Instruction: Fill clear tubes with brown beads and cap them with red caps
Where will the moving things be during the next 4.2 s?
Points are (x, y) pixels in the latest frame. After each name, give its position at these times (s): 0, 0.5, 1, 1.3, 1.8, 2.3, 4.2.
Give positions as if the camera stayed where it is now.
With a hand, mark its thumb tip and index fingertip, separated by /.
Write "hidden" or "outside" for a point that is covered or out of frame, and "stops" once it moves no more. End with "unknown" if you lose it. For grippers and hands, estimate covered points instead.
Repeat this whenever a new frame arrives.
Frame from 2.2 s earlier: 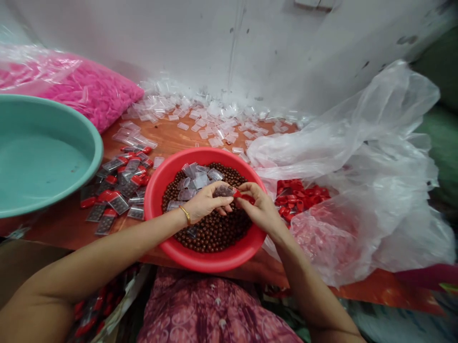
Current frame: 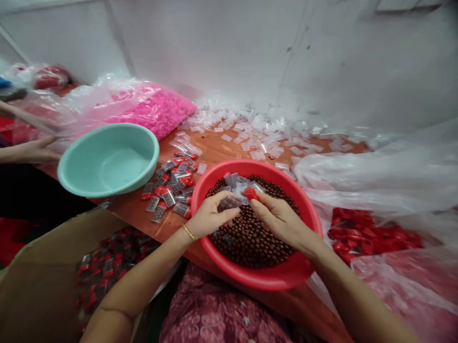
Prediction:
clear plastic tube: (230, 202) (233, 210) (235, 214) (239, 218) (235, 226) (232, 216) hidden
red cap: (250, 193) (244, 206) (247, 212) (256, 209) (242, 224) (238, 212) hidden
left hand: (243, 211)/(242, 203) (247, 220)/(247, 215) (251, 227)/(244, 223) (253, 232)/(249, 228) (247, 237)/(236, 235) (242, 231)/(236, 226) unknown
right hand: (250, 201)/(241, 204) (245, 210)/(233, 203) (250, 215)/(235, 210) (258, 211)/(245, 220) (242, 232)/(246, 236) (243, 224)/(234, 205) (335, 234)/(339, 232)

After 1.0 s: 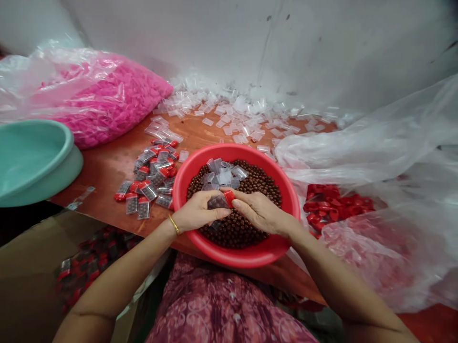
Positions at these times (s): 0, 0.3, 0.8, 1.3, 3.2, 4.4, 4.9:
clear plastic tube: (218, 202) (222, 205) (219, 214) (215, 204) hidden hidden hidden
red cap: (230, 198) (239, 194) (226, 210) (221, 200) hidden hidden hidden
clear plastic tube: hidden hidden hidden hidden hidden (250, 208) (251, 195)
left hand: (235, 213)/(228, 210) (236, 218)/(232, 214) (231, 223)/(221, 223) (226, 218)/(220, 213) unknown
right hand: (232, 202)/(218, 198) (240, 196)/(229, 206) (226, 218)/(231, 221) (226, 211)/(217, 192) (309, 208)/(312, 206) (310, 214)/(307, 207) (340, 209)/(340, 201)

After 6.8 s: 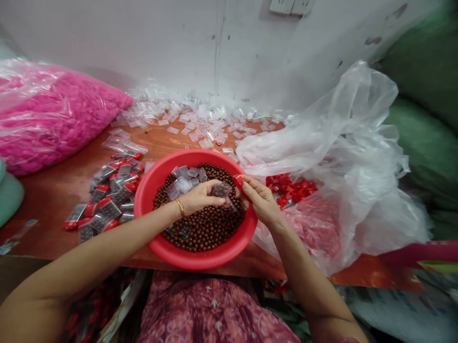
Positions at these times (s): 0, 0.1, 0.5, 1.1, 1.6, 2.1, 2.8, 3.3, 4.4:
clear plastic tube: (221, 191) (222, 192) (219, 196) (225, 208) (211, 192) (114, 178) hidden hidden hidden
red cap: (238, 180) (234, 184) (226, 191) (233, 207) (219, 185) hidden hidden hidden hidden
clear plastic tube: (231, 204) (231, 204) (231, 204) (231, 204) (231, 204) (231, 204) (208, 198) (221, 192) (223, 192)
red cap: hidden hidden hidden hidden hidden hidden hidden (274, 207) (259, 186)
left hand: (232, 204)/(227, 194) (233, 205)/(227, 196) (226, 203)/(224, 200) (230, 218)/(223, 219) (221, 198)/(215, 193) (126, 178)/(122, 174) (204, 199)/(203, 200) (225, 197)/(225, 196) (234, 202)/(226, 198)
right hand: (242, 184)/(233, 180) (238, 185)/(228, 182) (228, 198)/(220, 182) (233, 170)/(210, 172) (272, 163)/(236, 160) (278, 207)/(272, 203) (290, 207)/(285, 204) (272, 211)/(267, 209) (267, 184)/(260, 193)

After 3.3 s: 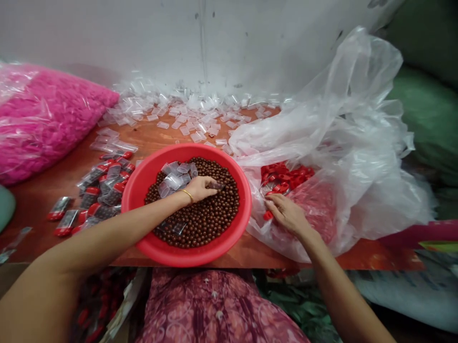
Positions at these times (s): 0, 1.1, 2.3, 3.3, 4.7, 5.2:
clear plastic tube: (213, 186) (211, 187) (209, 192) (205, 199) hidden hidden
red cap: (268, 197) (249, 178) (219, 186) (212, 194) hidden hidden
left hand: (217, 191)/(218, 190) (222, 197)/(216, 193) (218, 202)/(214, 198) (211, 208)/(210, 208) (110, 186)/(110, 184) (194, 171)/(196, 173)
right hand: (267, 202)/(262, 200) (256, 175)/(250, 185) (220, 189)/(225, 202) (212, 202)/(209, 189) (272, 190)/(280, 187) (272, 197)/(274, 194)

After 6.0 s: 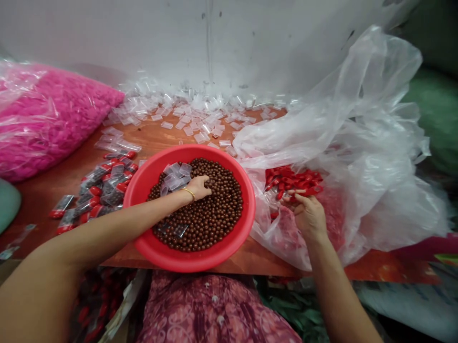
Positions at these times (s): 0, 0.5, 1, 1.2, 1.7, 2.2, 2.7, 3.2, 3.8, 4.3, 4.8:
clear plastic tube: (208, 183) (210, 185) (215, 193) (214, 194) (208, 182) (207, 186) (207, 187) (206, 193) (212, 208) (207, 202) hidden
red cap: (301, 193) (256, 178) (230, 178) (230, 184) (230, 171) (214, 179) (213, 181) (213, 191) (221, 205) (215, 199) hidden
left hand: (211, 191)/(211, 189) (220, 195)/(216, 184) (222, 206)/(221, 198) (220, 206)/(222, 200) (218, 191)/(215, 185) (218, 194)/(214, 188) (212, 200)/(213, 192) (212, 207)/(213, 203) (216, 217)/(212, 213) (205, 204)/(204, 199) (110, 185)/(106, 182)
right hand: (294, 195)/(297, 193) (263, 182)/(257, 192) (220, 188)/(220, 184) (220, 194)/(221, 193) (224, 175)/(223, 182) (221, 190)/(210, 173) (219, 193)/(209, 172) (221, 201)/(207, 180) (225, 173)/(209, 175) (235, 169)/(216, 163) (277, 189)/(283, 190)

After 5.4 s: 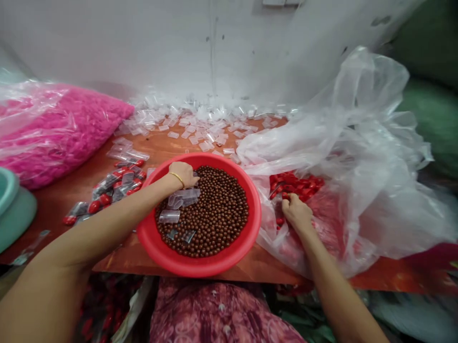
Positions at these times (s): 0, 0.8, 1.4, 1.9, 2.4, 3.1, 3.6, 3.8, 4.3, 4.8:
clear plastic tube: hidden (221, 185) (219, 194) (217, 194) (219, 203) (164, 192) (130, 185) hidden hidden hidden
red cap: hidden (295, 199) (258, 180) (221, 186) (226, 199) (172, 188) (141, 181) hidden hidden hidden
left hand: (198, 174)/(186, 173) (220, 190)/(224, 186) (229, 207)/(224, 198) (228, 204)/(227, 195) (227, 213)/(223, 212) unknown

